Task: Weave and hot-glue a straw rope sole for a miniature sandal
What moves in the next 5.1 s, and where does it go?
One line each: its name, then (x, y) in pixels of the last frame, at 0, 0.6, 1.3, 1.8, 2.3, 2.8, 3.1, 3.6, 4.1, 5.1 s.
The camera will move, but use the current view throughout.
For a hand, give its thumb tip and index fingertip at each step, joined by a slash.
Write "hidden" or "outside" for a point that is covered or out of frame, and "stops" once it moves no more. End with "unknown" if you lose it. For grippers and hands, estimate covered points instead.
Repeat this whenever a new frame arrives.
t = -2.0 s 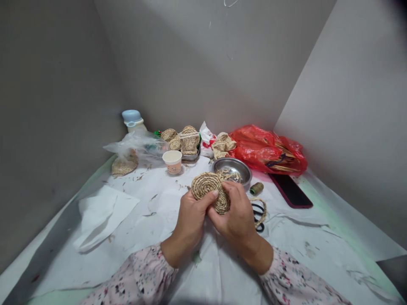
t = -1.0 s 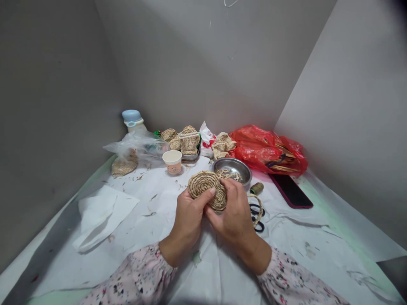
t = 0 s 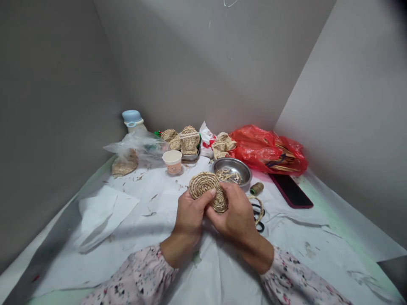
woven straw sole with trailing rope: (208, 190) (206, 187) (215, 192) (215, 186) (217, 187) (215, 188) (211, 187) (212, 188) stops
left hand: (216, 190)/(214, 184) (215, 186)/(211, 181) (221, 186)/(219, 180) (220, 182)/(217, 176) (228, 191)/(218, 178) (226, 192)/(216, 177) (221, 189)/(215, 179) (226, 196)/(216, 180) (225, 195)/(215, 179) (227, 196)/(217, 183)
right hand: (212, 202)/(216, 187) (206, 205)/(215, 182) (231, 193)/(230, 192) (226, 191)/(222, 192) (228, 192)/(222, 188) (227, 193)/(226, 192) (227, 192)/(222, 190) (225, 194)/(222, 190) (225, 195)/(223, 190) (225, 193)/(225, 192)

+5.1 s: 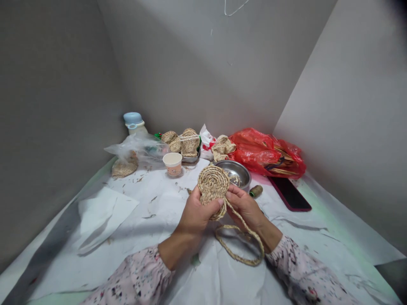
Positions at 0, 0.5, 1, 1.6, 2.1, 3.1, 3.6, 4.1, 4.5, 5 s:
left hand: (226, 199)/(217, 185) (226, 199)/(217, 186) (225, 198)/(216, 184) (225, 199)/(216, 186) (224, 200)/(215, 185) (227, 200)/(217, 184) (213, 188)/(209, 178) (217, 192)/(224, 182) (215, 203)/(225, 182) (218, 203)/(229, 187)
right hand: (224, 195)/(224, 195) (225, 196)/(224, 194) (226, 193)/(221, 191) (225, 195)/(223, 195) (224, 195)/(221, 193) (225, 196)/(223, 196) (224, 196)/(221, 191) (229, 192)/(227, 188) (227, 192)/(221, 190) (227, 200)/(216, 188)

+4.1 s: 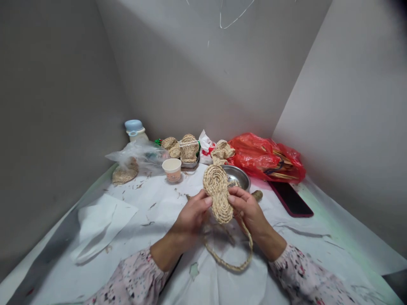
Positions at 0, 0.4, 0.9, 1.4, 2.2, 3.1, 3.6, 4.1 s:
woven straw sole with trailing rope: (218, 194) (213, 197) (211, 198) (212, 199) (213, 204) (215, 207) stops
left hand: (215, 199)/(223, 188) (213, 210)/(223, 188) (214, 210)/(227, 193) (215, 210)/(225, 192) (215, 217)/(228, 199) (217, 224)/(233, 201) stops
right hand: (228, 198)/(225, 194) (225, 199)/(219, 197) (224, 207)/(214, 195) (225, 210)/(214, 196) (222, 215)/(212, 200) stops

